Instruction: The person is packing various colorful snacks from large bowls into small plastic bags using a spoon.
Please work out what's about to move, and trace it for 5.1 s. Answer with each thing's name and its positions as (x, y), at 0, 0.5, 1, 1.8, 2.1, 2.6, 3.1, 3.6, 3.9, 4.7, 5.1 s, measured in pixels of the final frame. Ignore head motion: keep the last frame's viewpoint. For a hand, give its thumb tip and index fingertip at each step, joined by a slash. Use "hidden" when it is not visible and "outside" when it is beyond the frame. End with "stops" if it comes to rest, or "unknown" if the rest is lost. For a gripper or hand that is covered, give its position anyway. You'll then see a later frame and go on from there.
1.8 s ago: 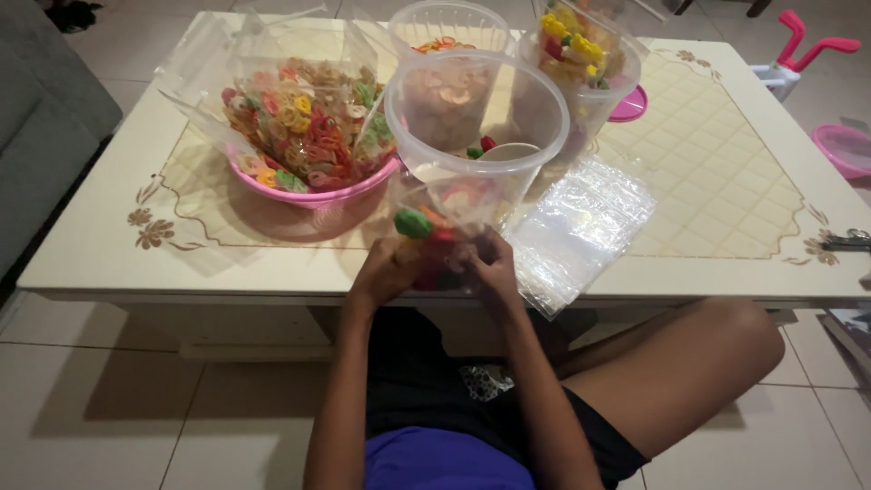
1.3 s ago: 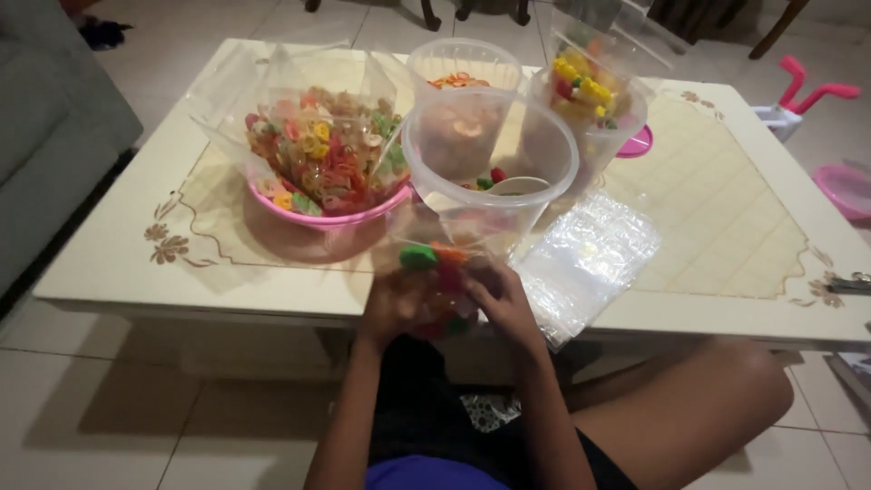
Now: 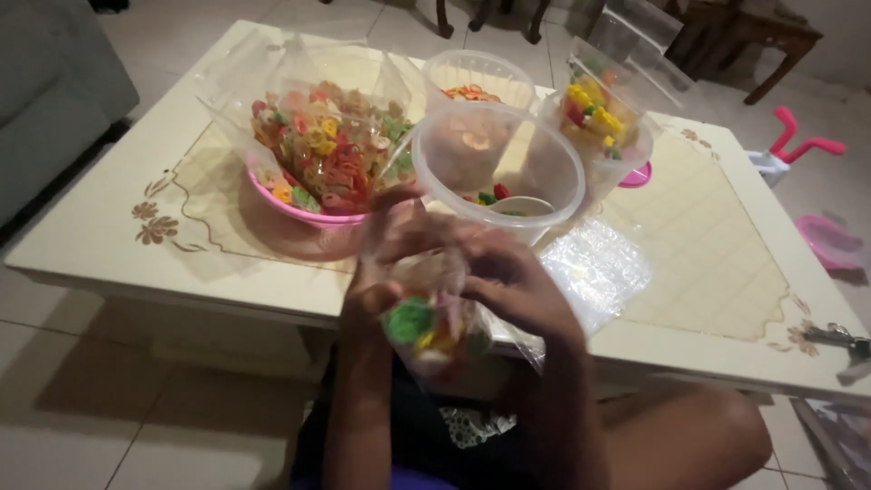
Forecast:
small clear zip bag of colorful snacks: (433, 310) (393, 229) (410, 229) (411, 229) (427, 234) (422, 234) (431, 233) stops
white plastic spoon: (521, 203) (490, 199) (476, 177) (491, 165) (498, 157) (519, 138) (526, 144) (527, 137) (530, 153) (535, 164) (543, 170)
green and red lattice snack pair: hidden hidden hidden (448, 170) (447, 158) (463, 130) (473, 137) (476, 132) (484, 145) (485, 154) (476, 167)
left hand: (419, 307)/(436, 187) (436, 243)/(369, 169) (453, 241)/(387, 159) (453, 243)/(394, 162) (470, 257)/(413, 163) (455, 234)/(409, 165) (465, 240)/(421, 170) (475, 248)/(426, 168) (476, 256)/(425, 170) (472, 251)/(426, 174) (473, 248)/(425, 172)
right hand: (454, 273)/(449, 250) (521, 188)/(525, 194) (523, 161)/(499, 165) (548, 153)/(526, 149) (562, 148)/(544, 145) (583, 144)/(568, 129) (580, 158)/(569, 141) (580, 148)/(570, 142) (586, 149)/(579, 154) (618, 165)/(592, 146) (629, 173)/(601, 147)

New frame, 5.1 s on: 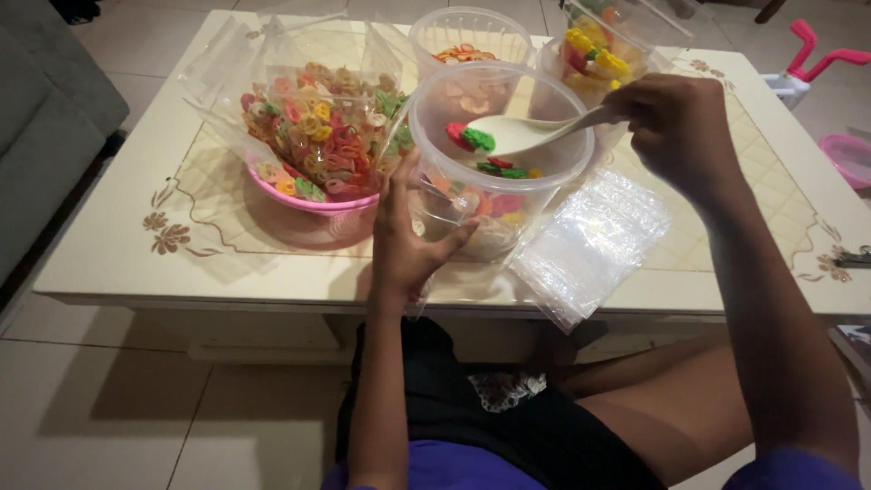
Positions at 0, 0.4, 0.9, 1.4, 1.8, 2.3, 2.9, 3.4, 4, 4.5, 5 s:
small clear zip bag of colorful snacks: (431, 220) (433, 222) (431, 229) (424, 227) (409, 226) (412, 226) (414, 224) (413, 225) (412, 220) (410, 219) (404, 220)
white plastic spoon: (542, 132) (551, 138) (542, 139) (513, 127) (517, 117) (508, 162) (477, 147) (494, 138) (505, 106) (509, 73) (480, 152)
green and red lattice snack pair: (471, 137) (479, 138) (464, 165) (425, 201) (416, 227) (420, 225) (421, 225) (422, 225) (420, 222) (417, 221) hidden
orange lattice snack: hidden hidden hidden hidden hidden hidden hidden (449, 150) (440, 121) (419, 160) (412, 216)
left hand: (476, 223)/(418, 150) (476, 225)/(418, 152) (468, 225)/(413, 151) (454, 222)/(401, 153) (444, 223)/(376, 157) (457, 222)/(379, 153) (458, 222)/(383, 156) (458, 223)/(381, 153) (457, 221)/(382, 151) (450, 214)/(379, 149) (445, 220)/(372, 154)
right hand: (634, 123)/(602, 99) (642, 110)/(614, 99) (644, 87)/(599, 95) (632, 89)/(583, 96) (580, 90)/(555, 84) (548, 113)/(525, 126) (506, 119)/(476, 127) (554, 100)/(528, 98) (598, 72)/(570, 61) (604, 40)/(563, 42) (507, 131)/(501, 136)

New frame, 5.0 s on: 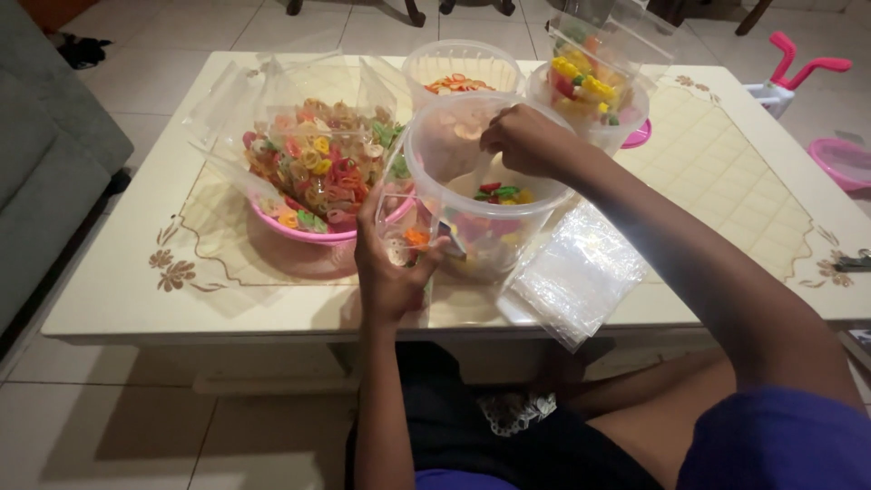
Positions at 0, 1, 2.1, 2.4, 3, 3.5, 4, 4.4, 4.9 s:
small clear zip bag of colorful snacks: (407, 242) (408, 236) (404, 240) (407, 237) (406, 238) (401, 239) (393, 251) (425, 303) (484, 248)
white plastic spoon: (478, 171) (485, 116) (485, 175) (487, 173) (487, 119) (475, 109) (512, 166) (530, 162) (530, 162)
orange lattice snack: (415, 238) (414, 229) (413, 231) (415, 230) (415, 231) (415, 234) (406, 237) (400, 267) (501, 197)
green lattice snack: hidden (418, 150) (393, 229) (394, 226) (395, 227) (387, 232) (378, 239) (396, 307) (454, 233)
red lattice snack: hidden hidden hidden hidden (431, 127) (391, 228) (386, 259) (418, 292) (488, 231)
left hand: (448, 240)/(373, 181) (446, 234)/(378, 178) (445, 234)/(376, 178) (444, 233)/(378, 178) (447, 234)/(379, 178) (443, 236)/(369, 181) (426, 247)/(345, 184) (349, 268)/(413, 196) (488, 301)/(472, 250)
right hand: (502, 150)/(497, 156) (583, 49)/(539, 58) (505, 149)/(486, 157) (516, 131)/(492, 137) (584, 87)/(540, 71) (566, 60)/(526, 67) (509, 162)/(511, 161) (470, 322)/(447, 278) (493, 302)/(499, 271)

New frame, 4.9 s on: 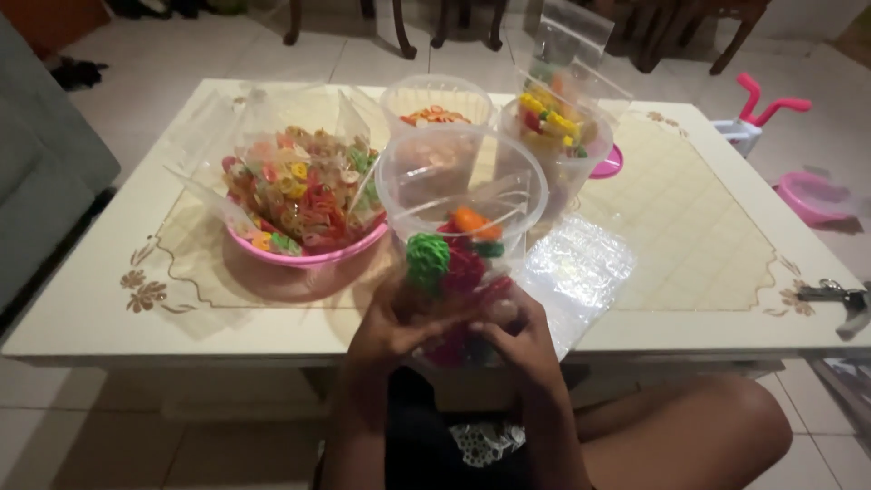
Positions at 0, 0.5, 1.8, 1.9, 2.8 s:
small clear zip bag of colorful snacks: (456, 272) (458, 292) (463, 289) (462, 287) (461, 281)
orange lattice snack: (474, 223) (488, 238) (497, 242) (496, 240) (490, 232)
left hand: (458, 325)/(443, 274) (469, 296)/(471, 268) (472, 281)/(461, 281) (469, 280)/(460, 279) (452, 264)/(462, 248)
right hand: (466, 326)/(472, 295) (469, 325)/(466, 304) (475, 317)/(477, 307) (474, 318)/(476, 309) (478, 301)/(476, 297)

